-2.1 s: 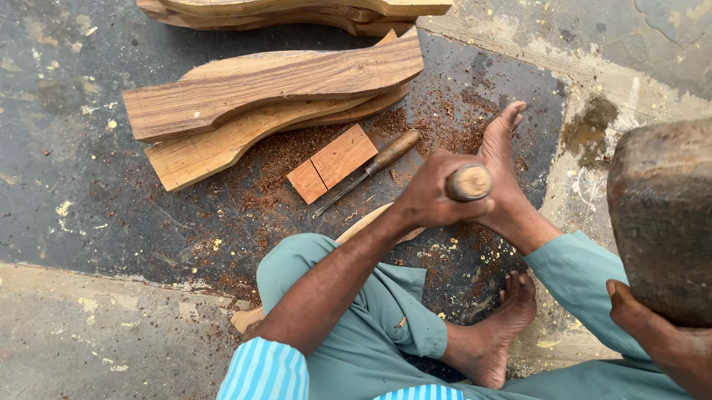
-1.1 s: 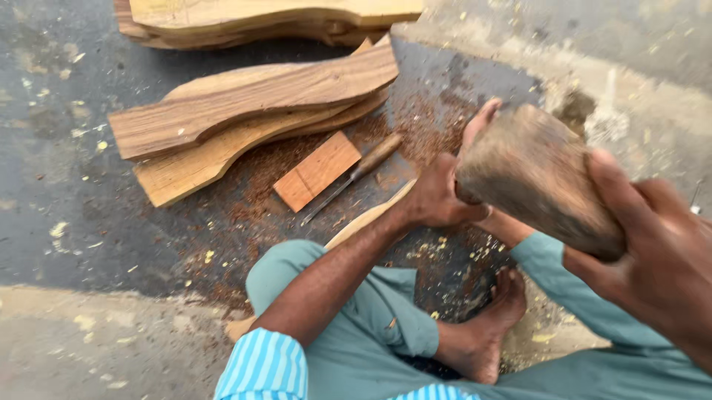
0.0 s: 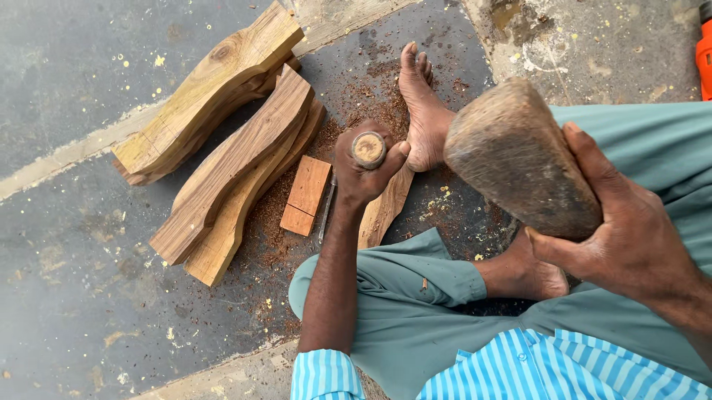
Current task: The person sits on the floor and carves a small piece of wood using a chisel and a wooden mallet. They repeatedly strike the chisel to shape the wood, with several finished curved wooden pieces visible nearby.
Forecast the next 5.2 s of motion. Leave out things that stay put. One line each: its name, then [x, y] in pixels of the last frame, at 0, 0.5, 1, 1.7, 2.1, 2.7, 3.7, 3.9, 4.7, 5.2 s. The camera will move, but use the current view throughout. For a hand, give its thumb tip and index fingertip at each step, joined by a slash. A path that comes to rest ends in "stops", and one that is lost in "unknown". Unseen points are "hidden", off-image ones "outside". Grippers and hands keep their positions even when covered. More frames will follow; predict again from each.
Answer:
wooden mallet: [525, 164] [528, 162] [476, 163] [446, 142] [477, 139] [469, 138] [484, 134] [500, 107] [495, 233] [485, 225]
wide chisel with teal blade: [368, 152] [405, 150] hidden hidden [380, 153] hidden [386, 136] [395, 146] [299, 190] [296, 156]
left hand: [406, 149]/[392, 153] [432, 149]/[414, 154] [437, 173]/[435, 160] [414, 154]/[410, 138] [402, 152]/[395, 148] [429, 155]/[421, 124] [411, 138]/[405, 138] [420, 151]/[413, 144] [347, 132]/[326, 130] [347, 150]/[344, 142]
right hand: [539, 241]/[579, 128] [541, 250]/[595, 129] [504, 213]/[490, 132] [473, 193]/[467, 100] [510, 203]/[528, 106] [490, 195]/[469, 112] [525, 207]/[542, 97] [471, 176]/[534, 27] [491, 253]/[494, 221] [490, 245]/[495, 217]

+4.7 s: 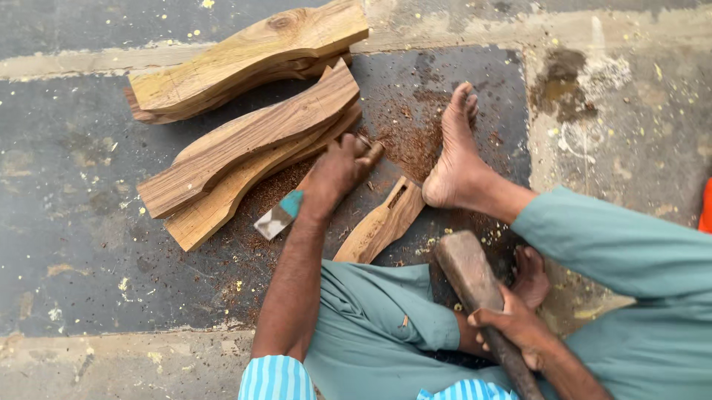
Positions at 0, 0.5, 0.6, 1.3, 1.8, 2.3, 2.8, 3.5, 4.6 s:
wooden mallet: [481, 294] [473, 283] [471, 282] [474, 278] [591, 217] [556, 113] [580, 85] [661, 200] [571, 80]
wide chisel with teal blade: [309, 191] [315, 154] stops
narrow chisel with wooden handle: [349, 195] [349, 195] [342, 197] [428, 122] [431, 156] [464, 116] [459, 125] [444, 110] [462, 110]
left hand: [376, 152]/[355, 142] [366, 166]/[365, 158] [362, 171]/[360, 151] [452, 145]/[442, 108] [468, 178]/[467, 160] [483, 138]/[480, 87] [473, 147]/[475, 110] [486, 134]/[483, 102] [486, 134]/[479, 85]
right hand: [473, 313]/[482, 282] [473, 306]/[483, 277] [471, 306]/[479, 280] [474, 305]/[482, 274] [562, 275]/[572, 232] [552, 166]/[569, 93] [552, 123]/[592, 69] [644, 152]/[641, 153] [537, 129]/[563, 70]

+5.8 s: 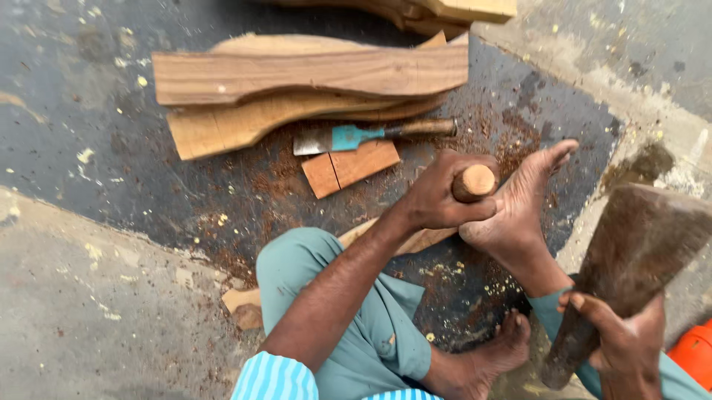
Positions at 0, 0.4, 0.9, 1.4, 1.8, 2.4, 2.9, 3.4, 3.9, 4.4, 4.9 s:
wooden mallet: [629, 267] [710, 298] [534, 244] [574, 318] [357, 371] [385, 317] [373, 311] [362, 368] [386, 300] [379, 374] [471, 343]
narrow chisel with wooden handle: [472, 186] [489, 221] [453, 220] [409, 165] [377, 247] [412, 234] [412, 232] [397, 258] [403, 246] [445, 295] [370, 236]
left hand: [491, 212]/[478, 200] [495, 250]/[492, 232] [477, 246]/[491, 217] [456, 175]/[445, 168] [399, 246]/[387, 243] [415, 249]/[403, 251] [412, 241]/[403, 239] [417, 248]/[406, 251] [422, 249]/[409, 242] [438, 246]/[421, 237] [385, 235]/[362, 213]
right hand: [580, 295]/[608, 272] [612, 327]/[630, 301] [542, 316]/[598, 235] [528, 359]/[602, 301] [476, 190]/[567, 156] [412, 388]/[411, 336] [401, 378]/[358, 336] [484, 186]/[535, 143] [465, 201]/[565, 152] [466, 183]/[559, 135] [482, 237]/[572, 190]

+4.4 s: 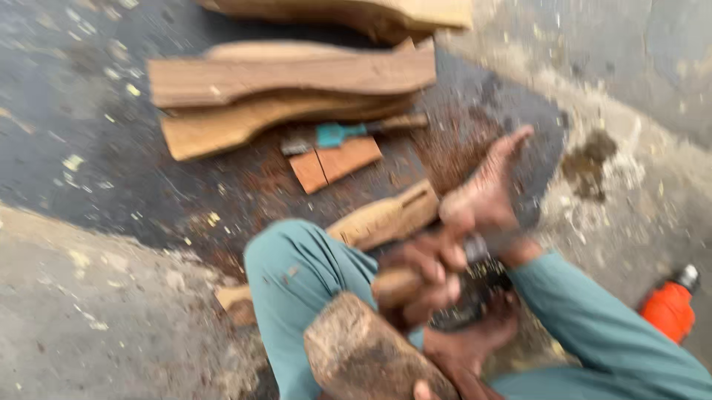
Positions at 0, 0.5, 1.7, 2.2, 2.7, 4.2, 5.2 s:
wooden mallet: [373, 358] [455, 311] [601, 193] [547, 186] [618, 174] [553, 227] [535, 229]
narrow chisel with wooden handle: [428, 270] [352, 219] [494, 178] [485, 168] [483, 167] [418, 171] [468, 176]
left hand: [418, 227]/[403, 219] [370, 216]/[347, 197] [498, 193]/[507, 178] [487, 184]/[506, 151] [480, 188]/[482, 174] [441, 183]/[429, 179] [484, 197]/[472, 185]
right hand: [439, 172]/[513, 125] [456, 215]/[527, 166] [562, 220]/[590, 175] [531, 226]/[566, 164] [583, 194]/[616, 166] [522, 273]/[561, 217] [523, 286]/[581, 208]

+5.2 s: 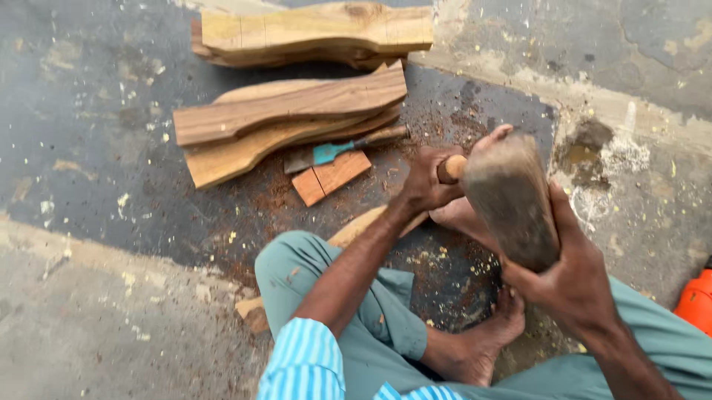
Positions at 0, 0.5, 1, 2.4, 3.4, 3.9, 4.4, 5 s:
wooden mallet: [515, 211] [576, 223] [567, 210] [542, 233] [554, 249] [525, 268] [550, 279] [565, 292]
wide chisel with teal blade: [347, 147] [347, 147] [347, 147] [347, 147] [347, 147] [347, 160] [407, 150] [426, 157]
narrow chisel with wooden handle: [449, 171] [390, 154] [390, 165] [368, 203] [382, 158] [363, 199] stops
left hand: [469, 189]/[456, 180] [462, 167]/[441, 144] [458, 173]/[451, 166] [418, 206]/[409, 200] [442, 179]/[418, 163] [378, 157]/[383, 146] [441, 185]/[433, 165] [458, 193]/[454, 184]
right hand: [512, 268]/[556, 185] [534, 275]/[576, 221] [528, 268]/[574, 216] [528, 259]/[563, 191] [526, 274]/[551, 242] [499, 290]/[554, 238] [516, 308]/[541, 281] [520, 339]/[535, 310]

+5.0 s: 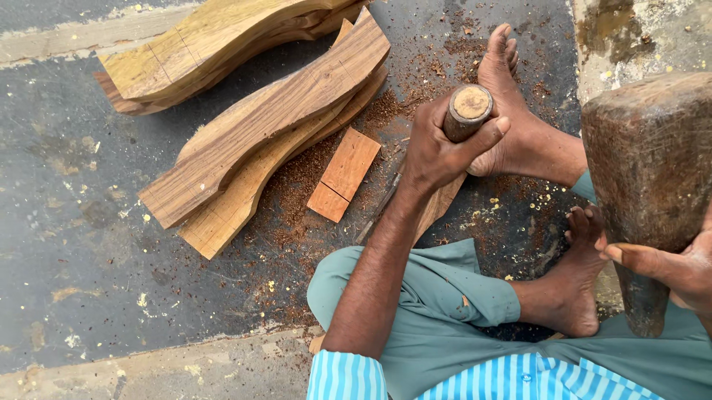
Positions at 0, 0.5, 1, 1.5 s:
wooden mallet: [647, 183] [699, 134] [605, 133] hidden
wide chisel with teal blade: [467, 113] [476, 135] [504, 158] [488, 137]
left hand: [501, 130]/[488, 120] [503, 153]/[490, 141] [523, 169]/[523, 141] [523, 148]/[517, 118]
right hand: [612, 251]/[616, 214] [610, 241]/[634, 174] [622, 212]/[655, 103] unknown

